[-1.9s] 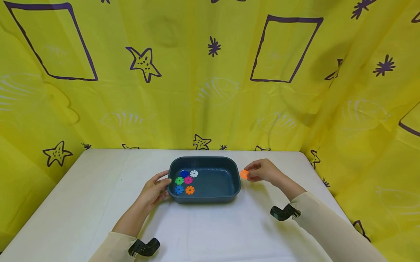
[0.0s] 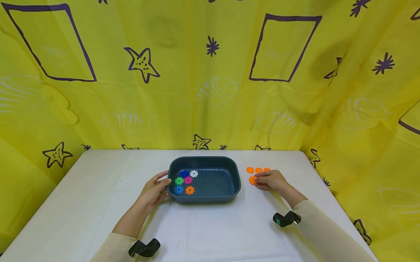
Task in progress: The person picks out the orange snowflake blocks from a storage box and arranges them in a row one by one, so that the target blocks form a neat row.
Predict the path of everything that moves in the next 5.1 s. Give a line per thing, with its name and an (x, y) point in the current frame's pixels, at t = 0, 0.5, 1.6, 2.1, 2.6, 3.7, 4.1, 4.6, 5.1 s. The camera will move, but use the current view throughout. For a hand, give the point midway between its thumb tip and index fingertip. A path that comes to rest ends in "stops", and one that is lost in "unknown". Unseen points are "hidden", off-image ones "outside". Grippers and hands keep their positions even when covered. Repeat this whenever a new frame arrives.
right hand: (259, 179) (258, 179) (243, 172) (226, 169) (212, 173) (197, 183) (194, 185) (193, 187) (192, 189)

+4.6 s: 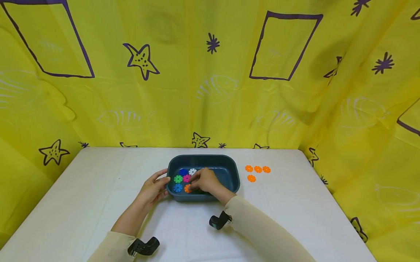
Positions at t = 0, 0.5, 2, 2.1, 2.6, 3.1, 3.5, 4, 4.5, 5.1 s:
orange snowflake block: (188, 188) (188, 188) (189, 188) (189, 188) (189, 187) (190, 186) (192, 185) (194, 184) (199, 183) (203, 182)
right hand: (192, 186) (191, 188) (192, 189) (192, 188) (193, 186) (194, 185) (196, 183) (198, 183) (203, 182) (207, 181)

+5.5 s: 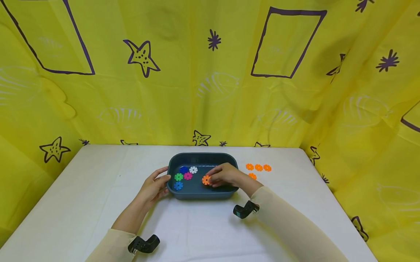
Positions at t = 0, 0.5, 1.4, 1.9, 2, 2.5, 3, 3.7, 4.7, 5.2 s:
orange snowflake block: (206, 180) (210, 179) (223, 176) (229, 175) (229, 175) (235, 175) (241, 175) (247, 177) (259, 175) (262, 177)
right hand: (211, 178) (214, 178) (227, 175) (234, 174) (234, 174) (240, 174) (245, 174) (252, 176) (264, 175) (267, 176)

